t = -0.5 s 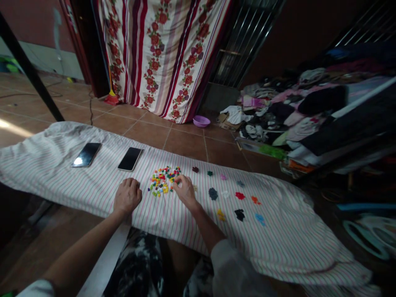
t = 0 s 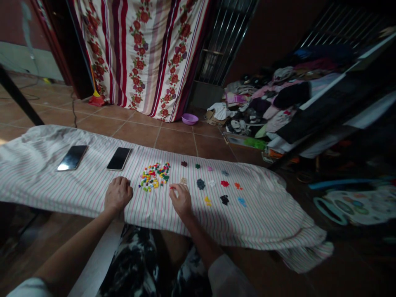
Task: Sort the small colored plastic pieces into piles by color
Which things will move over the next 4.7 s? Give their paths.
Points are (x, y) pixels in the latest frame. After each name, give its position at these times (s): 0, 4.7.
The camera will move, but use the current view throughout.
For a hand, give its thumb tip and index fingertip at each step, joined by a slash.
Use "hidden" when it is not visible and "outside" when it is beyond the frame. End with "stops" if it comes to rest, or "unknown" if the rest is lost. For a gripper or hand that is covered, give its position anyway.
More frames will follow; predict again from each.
left hand: (129, 186)/(129, 185) (180, 253)/(178, 260)

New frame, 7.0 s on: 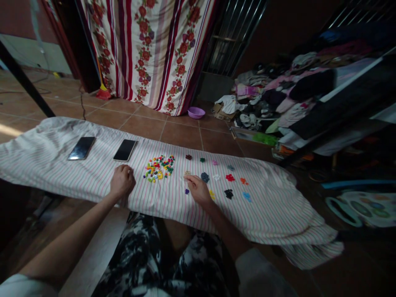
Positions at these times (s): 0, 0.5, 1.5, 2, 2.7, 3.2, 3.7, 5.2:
small purple plastic piece: hidden hidden (165, 161) (170, 160) (179, 170) (190, 184) (188, 189) (189, 191)
right hand: (188, 181)/(182, 179) (171, 164)/(165, 164) (168, 163)/(164, 163) (171, 161)/(166, 161) (181, 172)/(177, 168) (193, 187)/(187, 184) (192, 192)/(185, 187) (194, 191)/(187, 185)

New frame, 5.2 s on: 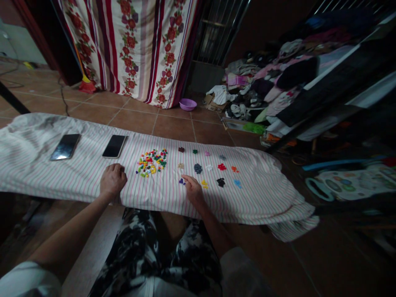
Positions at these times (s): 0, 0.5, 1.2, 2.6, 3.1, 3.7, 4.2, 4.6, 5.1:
small purple plastic piece: hidden hidden (160, 154) (185, 178) (185, 181) (181, 179) (183, 182) hidden hidden
right hand: (188, 183)/(181, 177) (174, 167)/(169, 166) (161, 155)/(158, 157) (189, 180)/(183, 178) (185, 184)/(182, 177) (182, 182)/(179, 179) (189, 182)/(182, 177) (185, 175)/(179, 171) (173, 159)/(165, 158)

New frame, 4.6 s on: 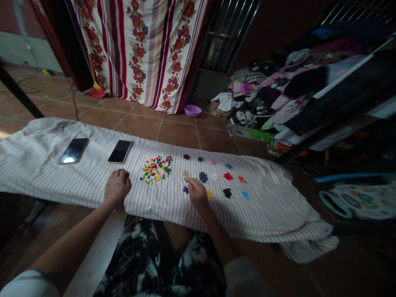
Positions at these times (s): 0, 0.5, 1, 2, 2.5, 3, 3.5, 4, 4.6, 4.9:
small purple plastic piece: hidden hidden hidden (167, 157) (169, 155) (180, 166) (194, 179) (189, 187) stops
right hand: (190, 184)/(183, 180) (177, 167)/(169, 165) (170, 159)/(168, 159) (170, 159)/(167, 161) (169, 155)/(168, 154) unknown

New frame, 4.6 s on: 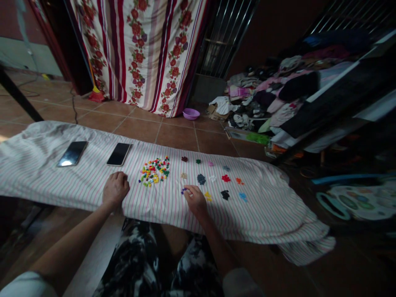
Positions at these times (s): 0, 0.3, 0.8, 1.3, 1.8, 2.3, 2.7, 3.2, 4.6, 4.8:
small pink plastic piece: hidden hidden hidden hidden hidden hidden hidden (157, 157) (163, 183) (166, 185)
right hand: (186, 191)/(183, 188) (186, 191)/(183, 188) (189, 187)/(184, 184) (170, 168)/(163, 167) (161, 160)/(156, 161) (160, 160)/(158, 161) (160, 160)/(158, 161) (160, 159)/(158, 159) (163, 188)/(159, 185) (168, 190)/(164, 186)

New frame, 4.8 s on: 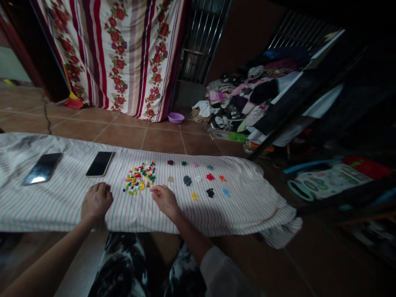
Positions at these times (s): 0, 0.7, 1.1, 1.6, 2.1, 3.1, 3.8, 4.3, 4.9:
small pink plastic piece: (151, 190) (203, 187) (207, 177) (202, 163) (199, 162) (194, 162) hidden hidden hidden
small colored plastic piece: hidden hidden hidden hidden hidden hidden (124, 175) (124, 173) (135, 182)
right hand: (154, 195)/(150, 191) (202, 190)/(201, 186) (206, 180)/(204, 177) (203, 165)/(199, 164) (198, 166)/(196, 162) (156, 165)/(152, 165) (125, 177)/(124, 179) (125, 175)/(122, 176) (135, 185)/(132, 185)

